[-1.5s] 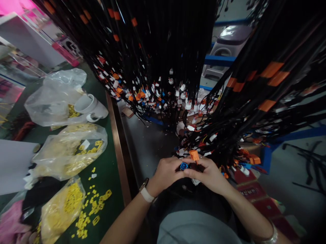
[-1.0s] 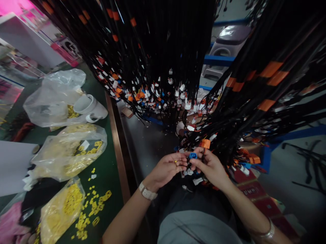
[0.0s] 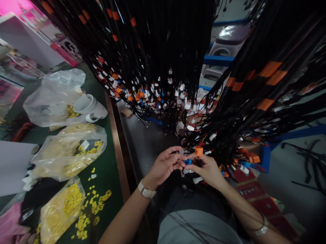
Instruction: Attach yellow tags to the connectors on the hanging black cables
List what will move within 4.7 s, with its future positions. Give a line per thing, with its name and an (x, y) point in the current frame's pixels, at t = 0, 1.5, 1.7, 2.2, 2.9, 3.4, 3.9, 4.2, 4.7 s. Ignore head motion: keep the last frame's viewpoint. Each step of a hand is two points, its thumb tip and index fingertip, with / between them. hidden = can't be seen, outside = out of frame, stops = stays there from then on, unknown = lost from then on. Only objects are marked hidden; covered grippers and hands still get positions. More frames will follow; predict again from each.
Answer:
blue connector on black cable: (188, 162) (189, 163) (188, 166) (188, 166) (189, 170) (189, 170) (188, 170) (183, 165) (180, 165)
orange connector on black cable: (199, 151) (197, 155) (197, 157) (199, 158) (199, 160) (199, 161) (197, 160) (195, 157) (192, 163)
small yellow tag: hidden hidden hidden hidden (187, 170) (187, 170) (186, 170) (182, 165) hidden
left hand: (179, 157)/(182, 150) (185, 164)/(185, 162) (186, 167)/(182, 160) (189, 168)/(185, 156) (188, 174)/(186, 158) (188, 173)/(182, 161) (187, 173)/(183, 162) (176, 150)/(182, 156) (192, 170)/(190, 157)
right hand: (185, 166)/(186, 160) (186, 168)/(185, 161) (186, 170)/(185, 163) (186, 171)/(185, 163) (186, 175)/(185, 166) (186, 175)/(185, 167) (185, 175)/(184, 167) (186, 175)/(183, 161) (188, 167)/(183, 169)

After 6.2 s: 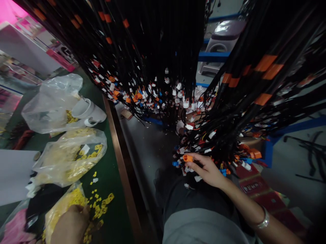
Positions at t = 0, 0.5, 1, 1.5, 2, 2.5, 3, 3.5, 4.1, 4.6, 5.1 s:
orange connector on black cable: (188, 159) (188, 159) (188, 159) (190, 159) (191, 159) (192, 158) (191, 160) (189, 162) (190, 164) (190, 166) (190, 167)
small yellow tag: hidden hidden hidden hidden (188, 157) hidden hidden hidden hidden (190, 166) (190, 167)
left hand: (89, 207)/(85, 212) (90, 214)/(89, 224) (90, 205)/(89, 211) (141, 167)/(141, 163) (188, 157)/(188, 156) (191, 161)/(190, 160) (191, 162)/(190, 161) (189, 164)/(187, 154) (191, 167)/(189, 151) (193, 169)/(192, 155) (191, 170)/(187, 158)
right hand: (188, 162)/(183, 156) (188, 162)/(183, 156) (189, 162)/(183, 156) (190, 163)/(184, 157) (191, 162)/(185, 156) (191, 162)/(185, 154) (190, 163)/(185, 156) (189, 165)/(183, 157) (189, 170)/(184, 159) stops

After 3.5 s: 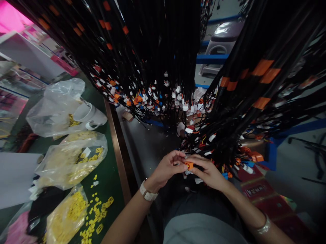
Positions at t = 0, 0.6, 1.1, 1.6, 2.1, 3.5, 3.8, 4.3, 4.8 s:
orange connector on black cable: (189, 165) (189, 168) (190, 170) (190, 171) (190, 170) (166, 184) (158, 170) (153, 162) hidden
bunch of black cables with connectors: hidden hidden hidden hidden hidden (217, 167) (216, 168) (214, 169) (208, 193)
left hand: (189, 167)/(186, 157) (190, 171)/(189, 154) (192, 173)/(191, 158) (190, 174)/(186, 162) (192, 173)/(185, 163) (163, 156)/(172, 182) (153, 146)/(161, 170) (151, 141)/(156, 159) (189, 179)/(190, 161)
right hand: (189, 169)/(182, 160) (189, 173)/(183, 163) (190, 173)/(183, 165) (189, 173)/(182, 166) (190, 173)/(182, 165) (236, 149)/(244, 140) (225, 150)/(241, 139) (219, 155)/(227, 148) (216, 178)/(220, 172)

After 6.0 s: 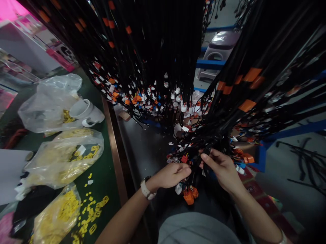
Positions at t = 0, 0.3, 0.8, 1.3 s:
bunch of black cables with connectors: (192, 176) (190, 188) (190, 187) (186, 179)
left hand: (191, 171)/(190, 179) (177, 158)/(192, 177) (171, 151)/(191, 159) (168, 150)/(187, 152)
right hand: (203, 156)/(202, 157) (206, 157)/(211, 150) (198, 182)/(181, 176) (182, 179)/(179, 176)

